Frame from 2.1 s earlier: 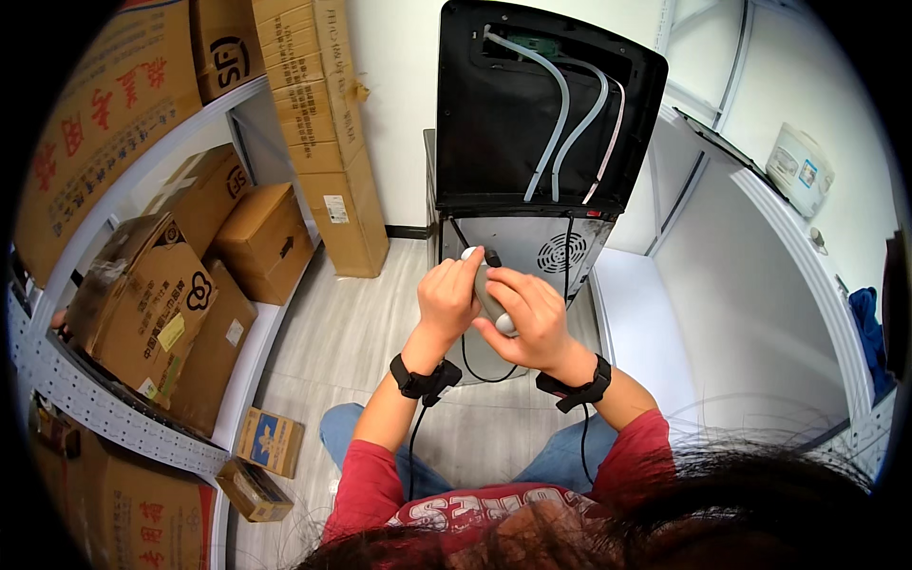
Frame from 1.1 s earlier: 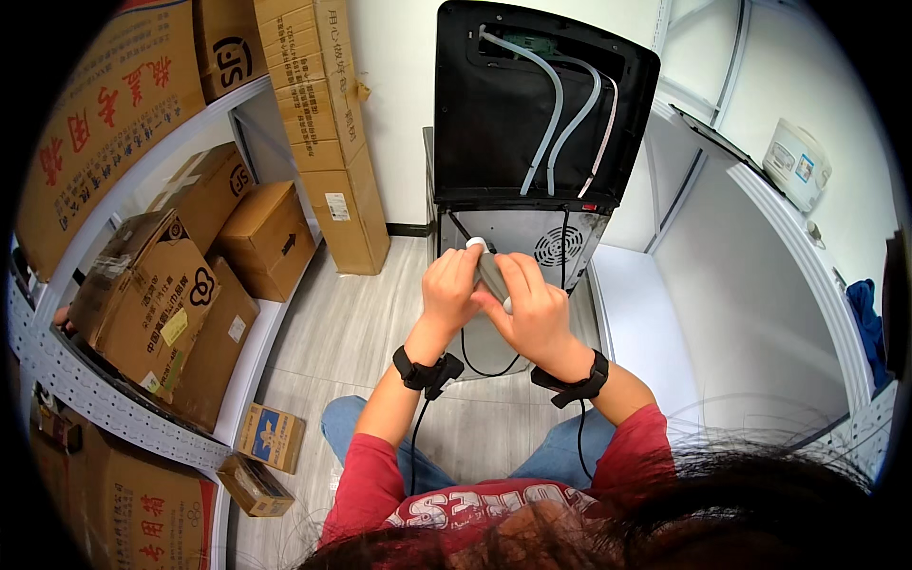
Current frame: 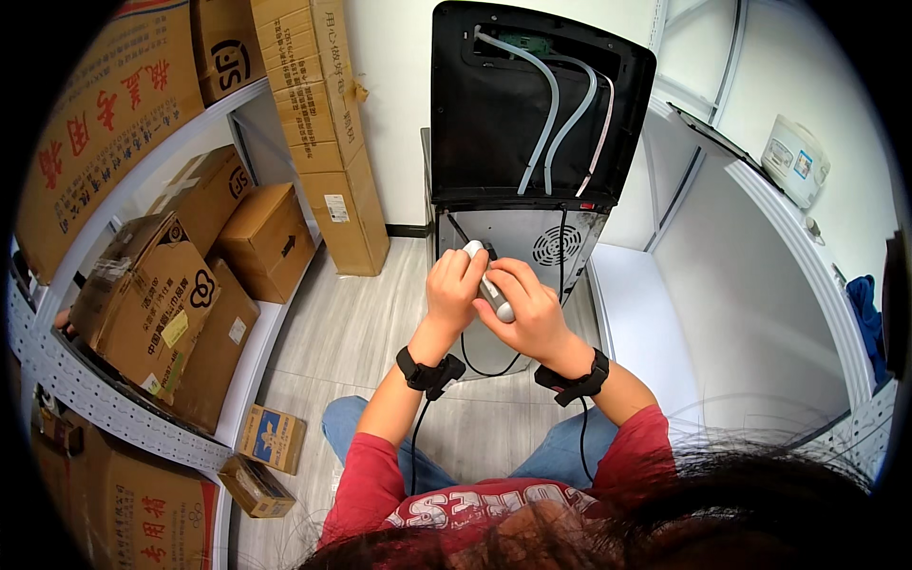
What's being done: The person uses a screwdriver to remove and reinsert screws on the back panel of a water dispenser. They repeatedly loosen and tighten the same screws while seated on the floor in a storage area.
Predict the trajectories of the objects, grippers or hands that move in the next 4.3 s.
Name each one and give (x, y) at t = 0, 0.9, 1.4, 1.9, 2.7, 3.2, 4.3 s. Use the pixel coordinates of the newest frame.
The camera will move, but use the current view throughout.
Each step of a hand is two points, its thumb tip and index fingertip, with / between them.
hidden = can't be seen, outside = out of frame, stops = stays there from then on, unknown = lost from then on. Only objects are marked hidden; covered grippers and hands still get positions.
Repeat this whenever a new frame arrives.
grey and white screwdriver: (482, 274) (484, 269) (486, 267) (489, 262) (481, 258) (485, 254) (490, 258)
left hand: (481, 271)/(484, 252) (482, 269)/(484, 249) (481, 268)/(485, 244) (476, 263)/(487, 238) (469, 258)/(475, 230) (470, 255)/(471, 228) (478, 257)/(482, 232)
right hand: (479, 301)/(489, 273) (482, 298)/(492, 271) (486, 293)/(495, 268) (491, 286)/(503, 269) (484, 287)/(490, 266) (494, 284)/(497, 254) (487, 289)/(491, 255)

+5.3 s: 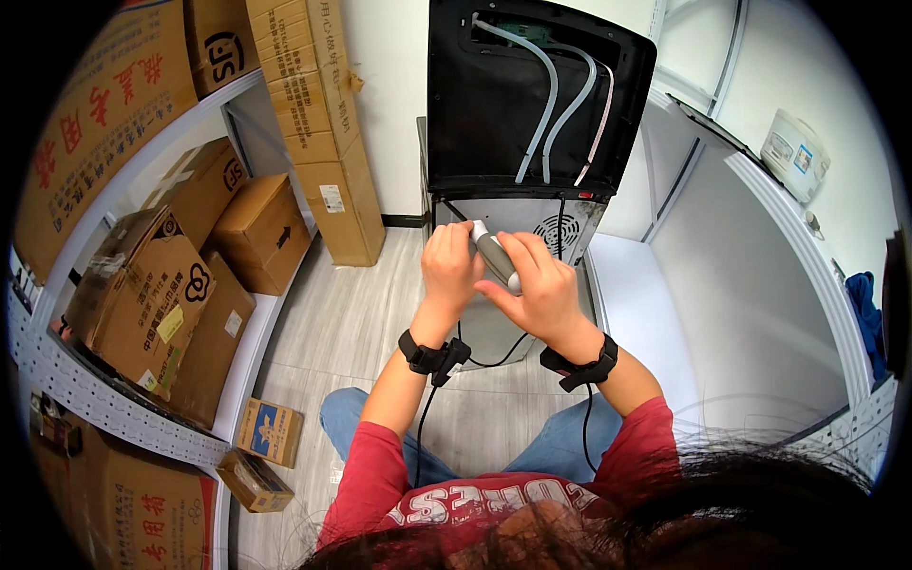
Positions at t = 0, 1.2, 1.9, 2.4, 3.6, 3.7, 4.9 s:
grey and white screwdriver: (489, 245) (478, 251) (470, 237) (455, 241) (478, 239) (478, 241) (481, 234)
left hand: (476, 242)/(475, 216) (476, 247)/(466, 217) (463, 207)/(426, 173) stops
right hand: (495, 276)/(497, 246) (480, 284)/(474, 261) (477, 278)/(469, 259) (464, 291)/(463, 279) (485, 283)/(485, 255) (484, 283)/(483, 256) (488, 270)/(489, 257)

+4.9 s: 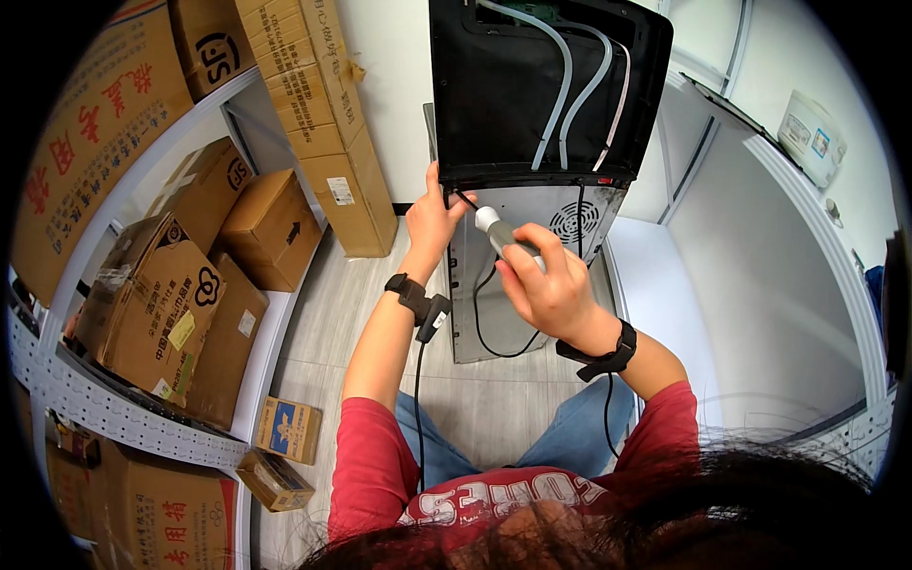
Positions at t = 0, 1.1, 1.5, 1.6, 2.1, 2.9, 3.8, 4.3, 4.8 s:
grey and white screwdriver: (496, 229) (490, 239) (486, 243) (488, 241) (485, 244) (486, 251) (496, 234) stops
right hand: (505, 267)/(505, 255) (504, 279)/(502, 271) (500, 289)/(493, 281) (500, 286)/(494, 275) (500, 292)/(485, 286) (504, 294)/(494, 287) (505, 275)/(519, 266) (509, 269)/(518, 261) (509, 270)/(512, 260)

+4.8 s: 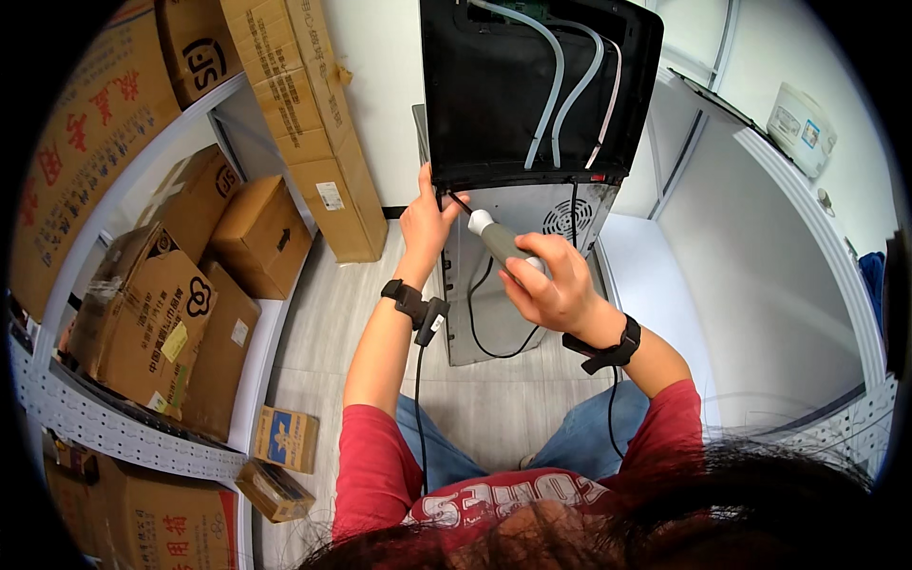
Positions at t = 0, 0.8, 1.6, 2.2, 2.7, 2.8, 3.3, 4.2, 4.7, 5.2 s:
grey and white screwdriver: (490, 232) (488, 244) (486, 251) (488, 248) stops
right hand: (506, 270)/(510, 260) (486, 290)/(504, 267) (499, 291)/(506, 280) (502, 290)/(506, 277) (501, 287)/(513, 273) (500, 288)/(512, 272) (492, 297)/(505, 277) (512, 292)/(509, 276) (504, 293)/(508, 270) (513, 292)/(507, 280)

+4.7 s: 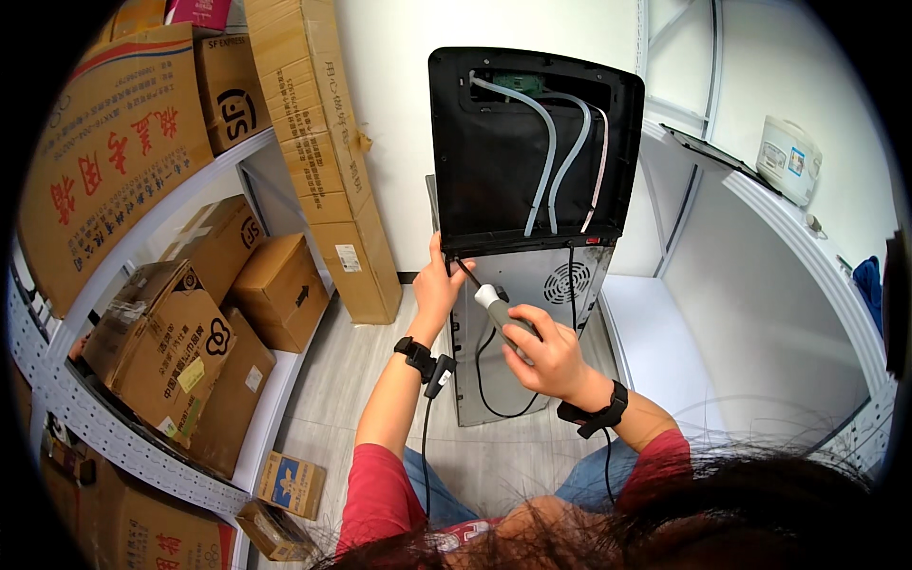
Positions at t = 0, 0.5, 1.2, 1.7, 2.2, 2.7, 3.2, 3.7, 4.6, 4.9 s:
left hand: (474, 263)/(436, 232) (472, 263)/(436, 231) (473, 263)/(435, 230) (475, 263)/(436, 231) (476, 264)/(438, 231) (473, 263)/(437, 232) (471, 265)/(437, 231) (480, 301)/(464, 264) (488, 308)/(491, 281) (488, 309)/(494, 280)
right hand: (505, 348)/(509, 326) (514, 347)/(508, 335) (527, 348)/(522, 340) (527, 345)/(511, 336) (520, 342)/(506, 320) (528, 339)/(527, 306) (526, 333)/(518, 310) (510, 334)/(497, 327) (503, 341)/(498, 314) (500, 343)/(501, 313)

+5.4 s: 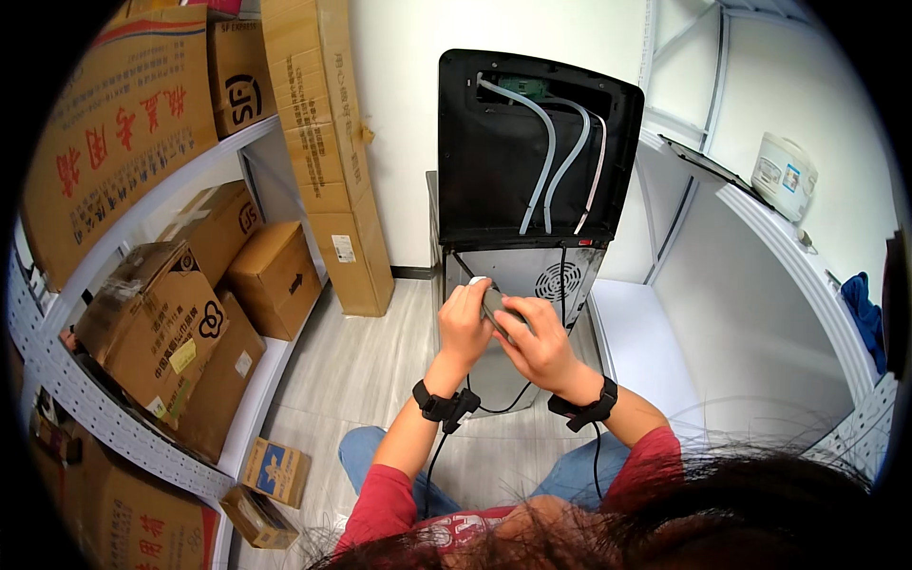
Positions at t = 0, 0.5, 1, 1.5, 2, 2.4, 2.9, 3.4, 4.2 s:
grey and white screwdriver: (489, 298) (492, 302) (489, 301) (489, 307) (493, 304) (490, 302) (485, 304) (487, 303) (513, 304)
left hand: (488, 304)/(490, 275) (485, 304)/(491, 277) (483, 307)/(487, 282) (478, 305)/(484, 279) (488, 308)/(493, 282) (482, 307)/(487, 283) (481, 303)/(480, 279) (492, 295)/(480, 290) (454, 255)/(450, 253)
right hand: (502, 333)/(498, 311) (497, 340)/(504, 312) (494, 342)/(501, 315) (494, 343)/(498, 314) (491, 336)/(500, 308) (490, 339)/(499, 307) (486, 344)/(494, 312) (492, 340)/(491, 320) (525, 339)/(529, 328)

